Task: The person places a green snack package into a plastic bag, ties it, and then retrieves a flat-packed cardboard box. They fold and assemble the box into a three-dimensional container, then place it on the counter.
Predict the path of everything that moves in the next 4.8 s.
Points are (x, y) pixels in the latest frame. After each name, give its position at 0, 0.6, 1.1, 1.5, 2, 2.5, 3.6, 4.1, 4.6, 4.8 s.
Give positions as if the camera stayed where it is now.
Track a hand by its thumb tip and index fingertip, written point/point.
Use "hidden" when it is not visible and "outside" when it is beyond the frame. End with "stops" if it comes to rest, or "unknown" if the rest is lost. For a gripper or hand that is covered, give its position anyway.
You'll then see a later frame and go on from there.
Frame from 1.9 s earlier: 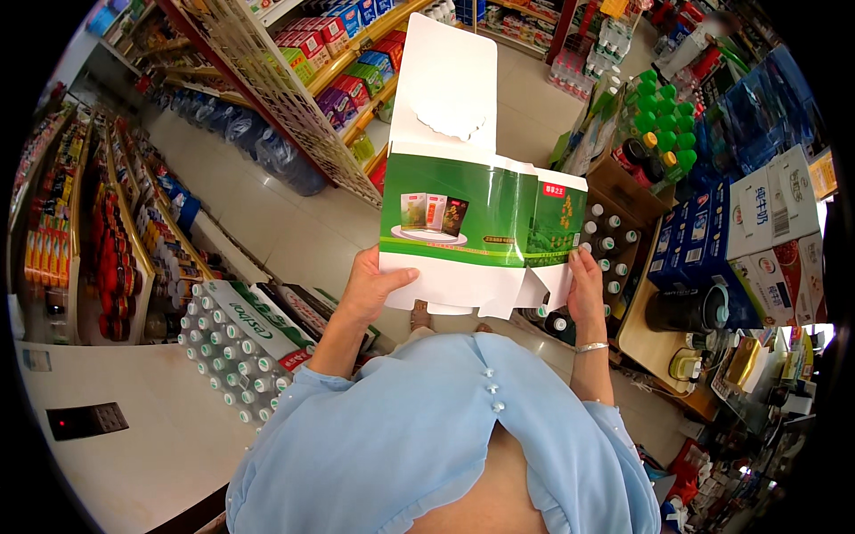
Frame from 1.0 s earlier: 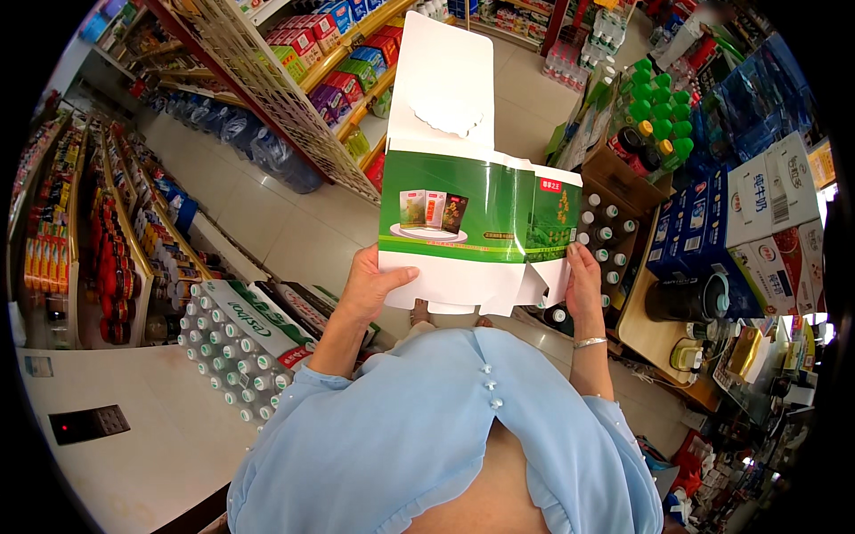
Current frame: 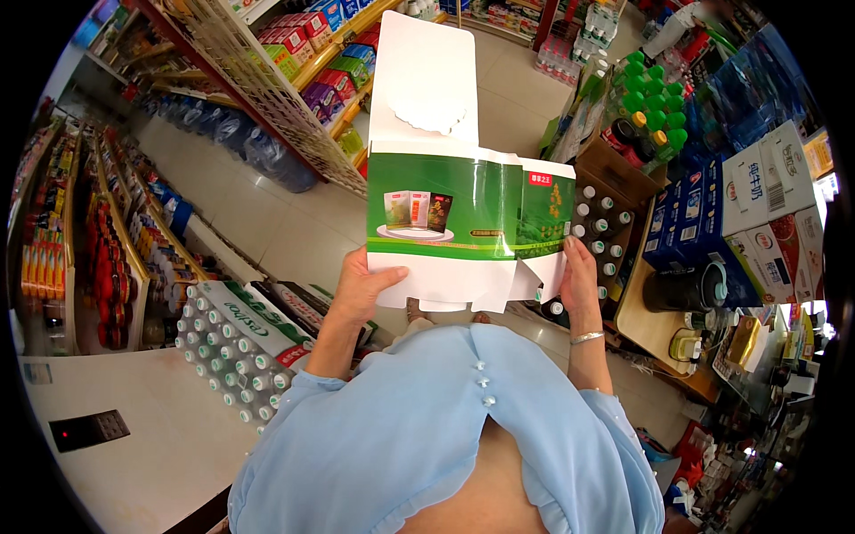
green and white cardboard box: (462, 208) (464, 210) (468, 215) (467, 218) (463, 227) (472, 229) (473, 250) (466, 248) (470, 264) (460, 288)
right hand: (569, 240)/(559, 236) (578, 247)/(566, 240) (578, 249)/(567, 240) (577, 254)/(566, 250) (573, 259)/(561, 255) (568, 258)/(558, 252) (555, 256)/(547, 260) (564, 256)/(559, 267) (551, 256)/(545, 268) (512, 262)/(509, 276)

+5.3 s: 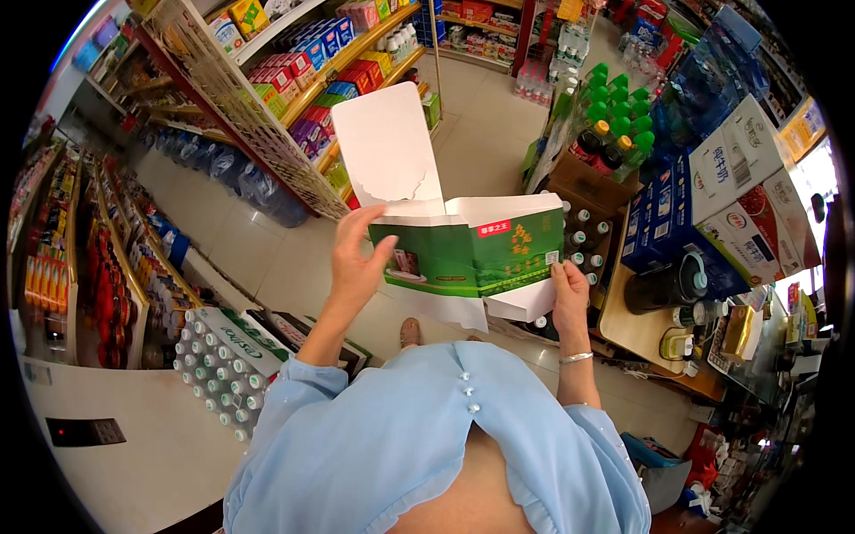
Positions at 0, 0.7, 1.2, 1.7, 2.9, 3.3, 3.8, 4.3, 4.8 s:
green and white cardboard box: (454, 251) (482, 227) (483, 222) (432, 192) (409, 180) (451, 190) (505, 211) (515, 220) (509, 217)
left hand: (393, 240)/(383, 212) (428, 291)/(431, 264) (430, 280)/(437, 263) (396, 249)/(404, 236) (379, 244)/(386, 228) (417, 259)/(423, 239) (460, 281)/(468, 264) (468, 286)/(476, 270) (465, 283)/(467, 262)
right hand: (554, 264)/(547, 272) (580, 259)/(570, 254) (573, 271)/(574, 261) (526, 290)/(543, 279) (488, 366)/(505, 324) (509, 429)/(516, 405) (501, 422)/(511, 398) (494, 417)/(503, 394) (478, 376)/(486, 354)

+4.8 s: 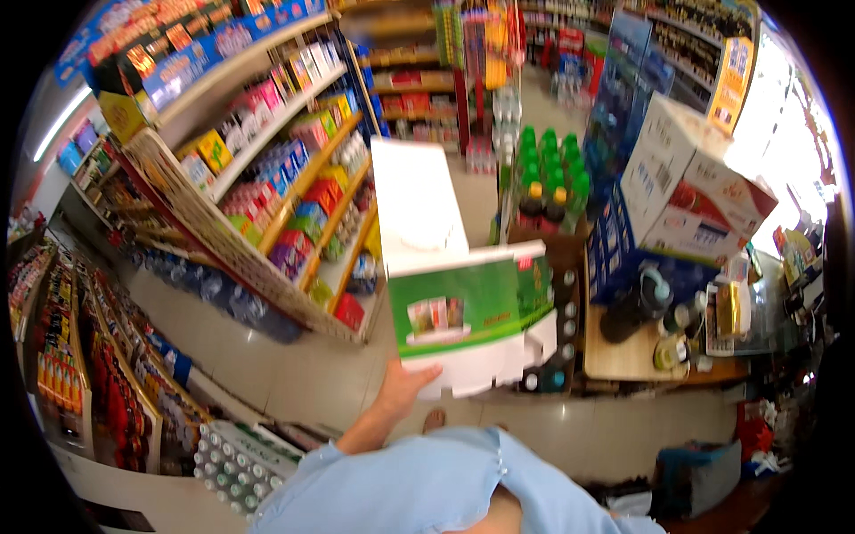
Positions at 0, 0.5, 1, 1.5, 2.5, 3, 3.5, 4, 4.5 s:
green and white cardboard box: (465, 302) (439, 282) (404, 232) (380, 211) (459, 94) (506, 88) (560, 85) (585, 78) (580, 62)
left hand: (439, 367)/(438, 349) (433, 346)/(431, 332) (383, 277)/(386, 273) (358, 241)/(361, 239) (441, 104)/(444, 104) (485, 95)/(488, 97) (537, 92)/(540, 95) (571, 88)/(573, 89) (573, 71)/(566, 71)
right hand: (483, 445)/(486, 423) (443, 374)/(443, 354) (435, 323)/(437, 309) (445, 260)/(450, 246) (476, 83)/(482, 74) (522, 87)/(530, 86) (575, 81)/(577, 84) (598, 71)/(599, 75) (589, 58)/(591, 58)

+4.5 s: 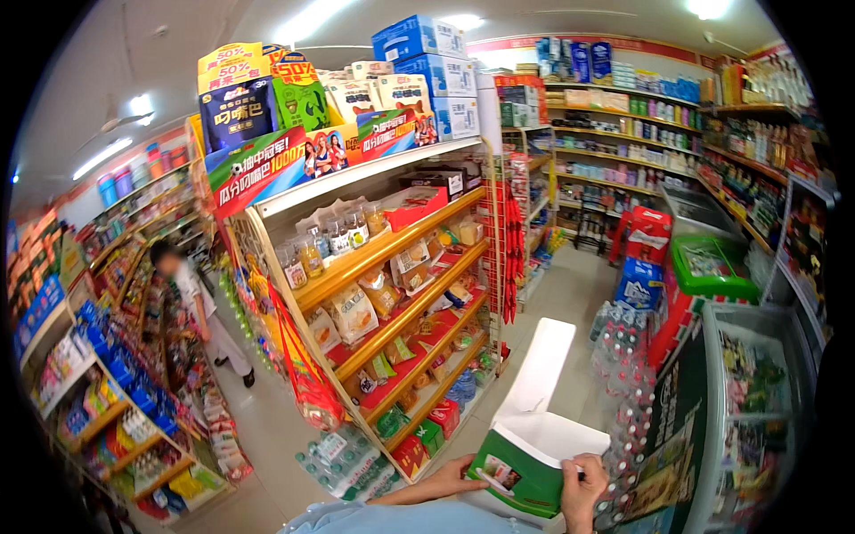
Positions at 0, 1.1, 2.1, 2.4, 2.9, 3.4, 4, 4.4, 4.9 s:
green and white cardboard box: (534, 461) (503, 462) (507, 458) (516, 452) (518, 441) (527, 432) (527, 414) (519, 412) (516, 412)
left hand: (487, 484)/(488, 457) (497, 478)/(482, 478) (502, 468)/(490, 486) (521, 467)/(514, 485) (548, 442)/(538, 453) (550, 440)/(540, 452) (531, 448)/(519, 458) (497, 445)/(490, 446) (494, 412)/(486, 420)
right hand: (565, 465)/(571, 468) (524, 453)/(536, 446) (510, 425)/(516, 419) (523, 429)/(529, 424) unknown

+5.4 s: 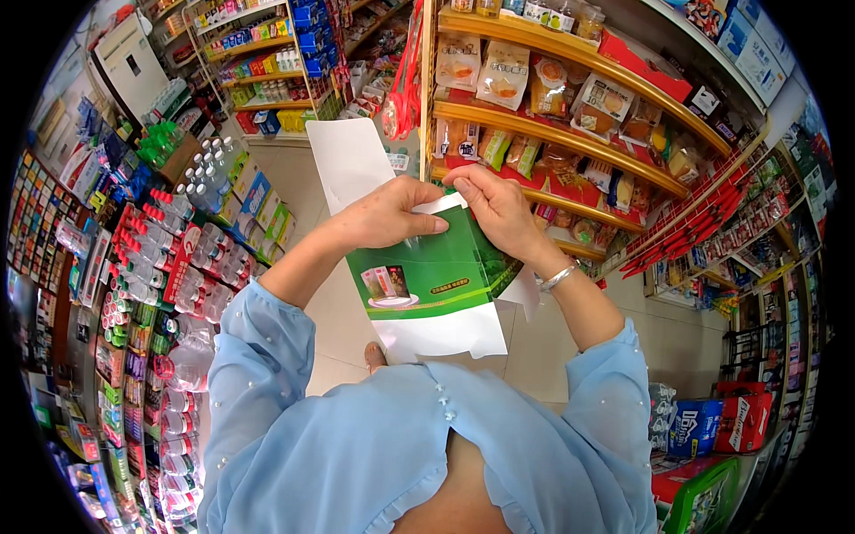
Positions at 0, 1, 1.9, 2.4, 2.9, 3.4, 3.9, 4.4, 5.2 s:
green and white cardboard box: (427, 264) (421, 236) (416, 239) (394, 204) (367, 179) (401, 203) (436, 205) (443, 211) (376, 160)
left hand: (444, 228)/(441, 225) (389, 207)/(385, 210) (381, 206)/(376, 211) (343, 170)/(350, 169) (305, 203)/(323, 194) (322, 235)/(345, 229) (353, 228)/(374, 226) (358, 229)/(382, 223) (326, 174)/(341, 177)
right hand: (459, 183)/(455, 183) (475, 151)/(478, 154) (478, 151)/(483, 153) (485, 183)/(487, 169) (481, 224)/(484, 207) (479, 206)/(525, 136) (492, 207)/(505, 139) (514, 219)/(510, 169) (392, 140)/(401, 113)

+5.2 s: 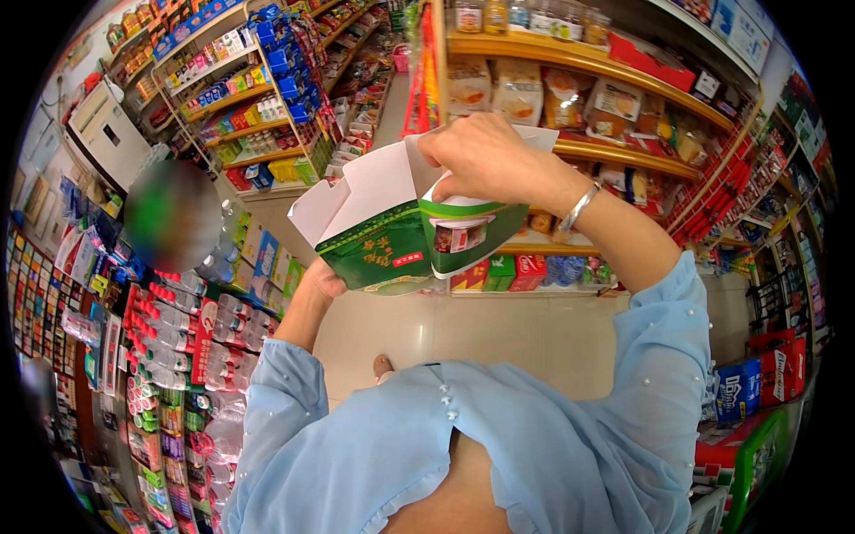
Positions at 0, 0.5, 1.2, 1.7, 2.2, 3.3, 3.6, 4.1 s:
green and white cardboard box: (417, 214) (264, 195) (239, 177) (260, 145) (225, 144) (217, 135) (213, 137) (224, 137)
left hand: (356, 234)/(373, 234) (238, 217)/(251, 214) (214, 190)/(208, 184) (240, 152)/(240, 146) (203, 170)/(210, 164) (237, 154)/(241, 149) (235, 155)/(237, 151) (198, 163)/(202, 162)
right hand: (442, 192)/(447, 161) (282, 182)/(284, 163) (290, 124)/(289, 125) (268, 101)/(266, 97) (287, 74)/(292, 64) (229, 107)/(225, 107) (227, 108)/(224, 109) (244, 105)/(243, 108)

